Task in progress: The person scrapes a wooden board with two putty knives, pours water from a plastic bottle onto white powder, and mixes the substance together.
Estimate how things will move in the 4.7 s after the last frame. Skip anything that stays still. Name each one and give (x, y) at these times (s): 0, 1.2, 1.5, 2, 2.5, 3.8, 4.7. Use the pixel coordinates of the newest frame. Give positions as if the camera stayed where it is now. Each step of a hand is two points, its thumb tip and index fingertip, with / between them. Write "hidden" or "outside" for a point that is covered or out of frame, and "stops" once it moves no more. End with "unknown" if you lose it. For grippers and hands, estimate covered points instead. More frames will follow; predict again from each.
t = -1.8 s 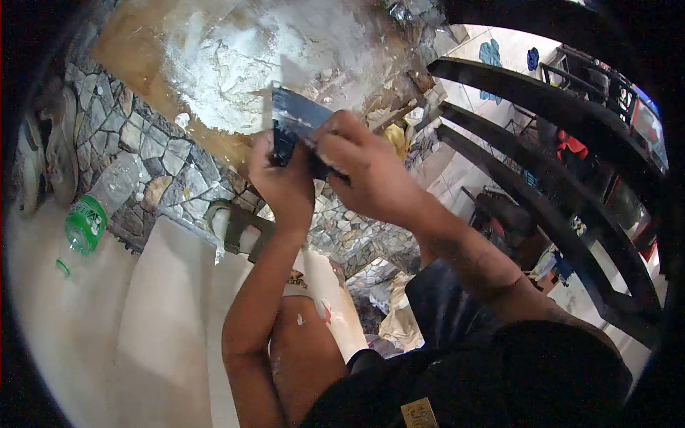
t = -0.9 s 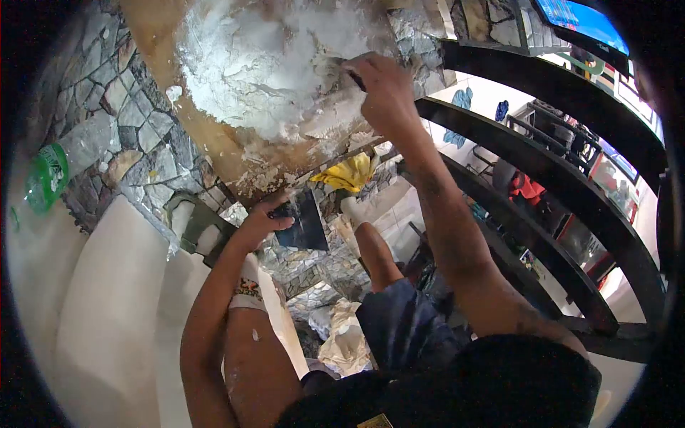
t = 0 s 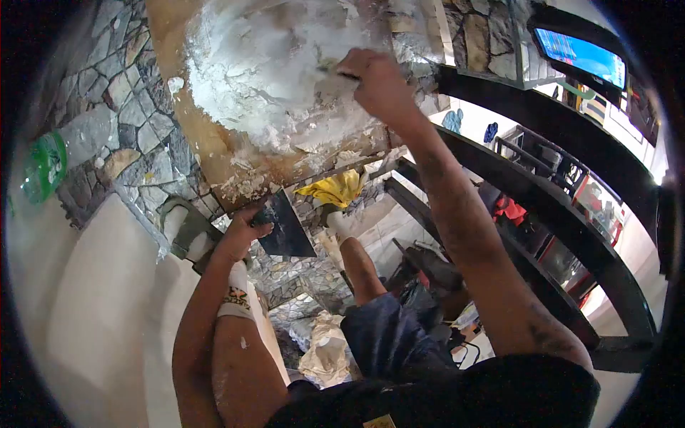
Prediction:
blue steel putty knife: (284, 228) (284, 227) (283, 228) (307, 139) (304, 105) (289, 132) (324, 182)
dark steel putty knife: (338, 71) (334, 46) (311, 90) (365, 124) (371, 115) (371, 119) (338, 151)
left hand: (273, 230)/(271, 208) (273, 227)/(273, 213) (272, 226)/(271, 211) (303, 140)/(289, 134) (300, 99)/(287, 95) (275, 147)/(271, 136) (328, 211)/(322, 219)
right hand: (354, 89)/(333, 76) (352, 58)/(332, 43) (332, 102)/(312, 87) (359, 115)/(370, 88) (374, 115)/(389, 100) (384, 131)/(391, 112) (382, 167)/(361, 157)

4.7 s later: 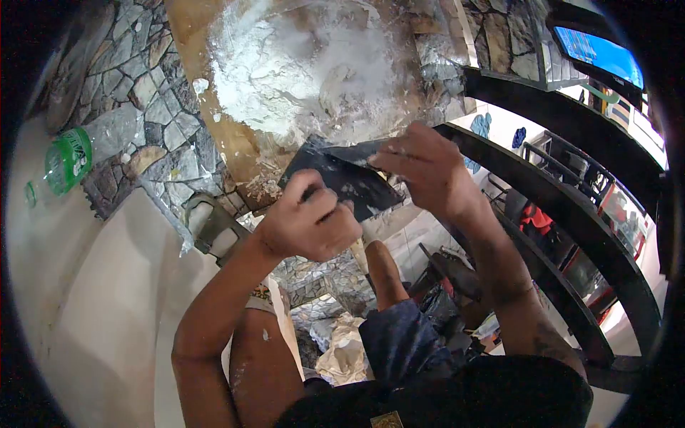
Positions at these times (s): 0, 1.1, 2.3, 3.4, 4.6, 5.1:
blue steel putty knife: (345, 184) (282, 101) (293, 114) (296, 134) (262, 120) (271, 140)
dark steel putty knife: (359, 153) (400, 111) (297, 136) (379, 102) (316, 155) (331, 136)
left hand: (348, 213)/(341, 221) (269, 90)/(259, 89) (299, 151)/(297, 140) (286, 169)/(291, 151) (269, 154)/(227, 152) (286, 166)/(269, 151)
right hand: (403, 171)/(381, 160) (411, 129)/(408, 107) (336, 170)/(311, 138) (391, 112)/(391, 88) (326, 208)/(316, 164) (350, 167)/(337, 130)

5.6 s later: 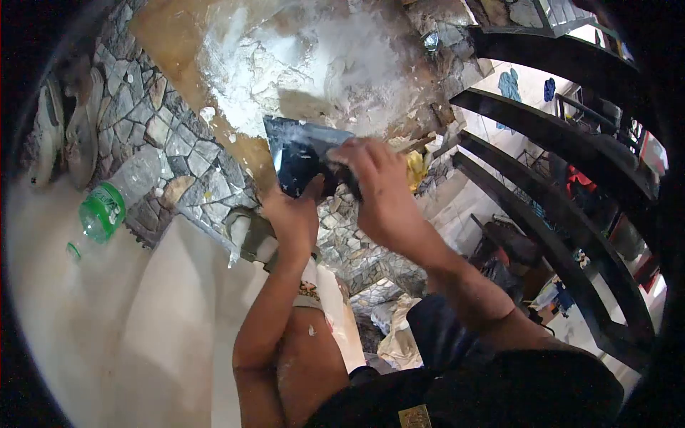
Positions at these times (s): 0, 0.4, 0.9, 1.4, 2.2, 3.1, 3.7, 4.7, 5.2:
blue steel putty knife: (300, 153) (319, 145) (313, 154) (319, 161) (341, 164) (337, 128) hidden (325, 172) (254, 195)
dark steel putty knife: (340, 169) (319, 180) (336, 164) (334, 148) (362, 118) (346, 90) (345, 114) (389, 171) (400, 106)
left hand: (321, 182)/(312, 168) (325, 184)/(323, 178) (321, 183)/(319, 176) (323, 188)/(322, 179) (313, 208)/(311, 202) (314, 183)/(308, 179) (307, 112)/(302, 112) (318, 206)/(310, 216) (247, 213)/(226, 202)
right hand: (369, 186)/(341, 147) (353, 200)/(321, 166) (338, 168)/(327, 128) (345, 169)/(329, 127) (388, 169)/(381, 155) (377, 155)/(371, 141) (367, 170)/(362, 162) (434, 172)/(401, 150) (416, 115)/(401, 83)

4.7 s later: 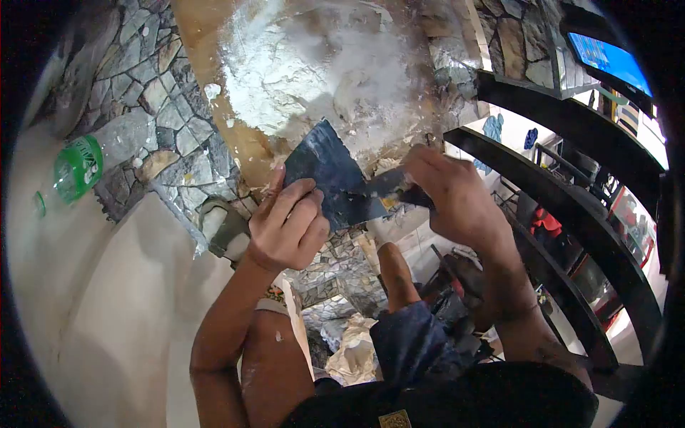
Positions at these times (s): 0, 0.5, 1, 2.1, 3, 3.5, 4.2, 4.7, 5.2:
blue steel putty knife: (326, 177) (242, 186) (250, 183) stops
dark steel putty knife: (394, 187) (404, 129) (404, 137) (407, 156) (402, 157) (401, 155) (400, 159) (395, 149) (316, 26)
plastic bottle with green label: (96, 158) (96, 158) (93, 159) (195, 121) (190, 110) (188, 107) (190, 108) (184, 105) (77, 128)
left hand: (319, 209)/(308, 218) (231, 204)/(211, 188) (113, 139)/(86, 170) (189, 140)/(179, 101) (187, 137)/(183, 87) (179, 131)/(185, 82) (186, 129)/(190, 83) (177, 123)/(167, 86) (107, 102)/(69, 137)
right hand: (434, 196)/(411, 170) (418, 141)/(411, 109) (415, 149)/(411, 127) (418, 168)/(414, 148) (418, 173)/(409, 146) (417, 172)/(408, 147) (414, 175)/(406, 151) (407, 160)/(410, 146) (329, 17)/(323, 4)

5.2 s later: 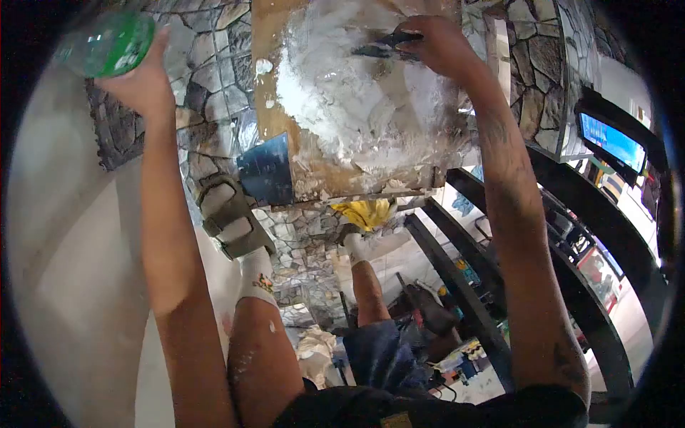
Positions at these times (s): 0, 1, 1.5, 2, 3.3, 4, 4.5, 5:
blue steel putty knife: (265, 171) (271, 171) (272, 170) (273, 170) (273, 170) (272, 173) (271, 142) (276, 144)
dark steel putty knife: (387, 46) (350, 173) (348, 156) (355, 117) (353, 113) (370, 112) (373, 124) (401, 121)
plastic bottle with green label: (116, 45) (138, 46) stops
left hand: (171, 27)/(109, 48) (269, 141)/(250, 139) (270, 139)/(252, 139) (269, 140)/(253, 139) (270, 141)/(251, 143) (254, 167)/(244, 144) (264, 139)/(254, 113) (384, 111)/(388, 106)
right hand: (402, 44)/(401, 30) (344, 195)/(340, 188) (336, 172)/(335, 162) (375, 116)/(383, 97) (374, 119)/(373, 102) (383, 117)/(384, 98) (393, 134)/(391, 131) (400, 139)/(394, 130)

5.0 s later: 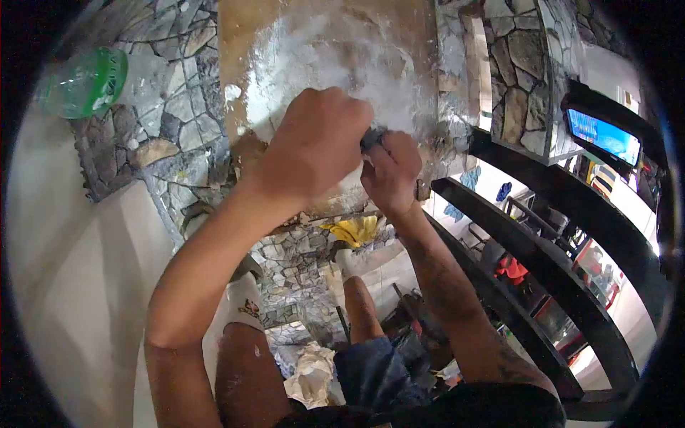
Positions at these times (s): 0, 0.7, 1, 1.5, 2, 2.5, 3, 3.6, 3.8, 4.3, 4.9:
blue steel putty knife: (247, 173) (257, 174) (277, 234) (297, 270) (296, 269) (296, 269) (300, 269) (297, 265) (299, 265) (299, 264) (300, 259)
dark steel putty knife: (371, 139) (344, 149) (324, 146) (324, 145) (327, 154) (326, 151) (310, 124) (315, 130) (294, 108) (317, 87) (305, 107)
left hand: (349, 133)/(354, 126) (249, 180)/(242, 168) (272, 238)/(266, 219) (287, 268)/(290, 248) (290, 268)/(291, 248) (290, 272)/(288, 254) (290, 272)/(286, 258) (288, 269)/(283, 257) (288, 269)/(284, 257) (289, 268)/(292, 248) (289, 264)/(298, 235)
right hand: (373, 158)/(364, 150) (360, 163)/(351, 147) (330, 162)/(320, 146) (340, 158)/(329, 144) (339, 163)/(325, 146) (344, 152)/(326, 141) (335, 127)/(316, 121) (334, 123)/(326, 123) (315, 109)/(301, 106) (336, 81)/(319, 78) (337, 107)/(322, 105)

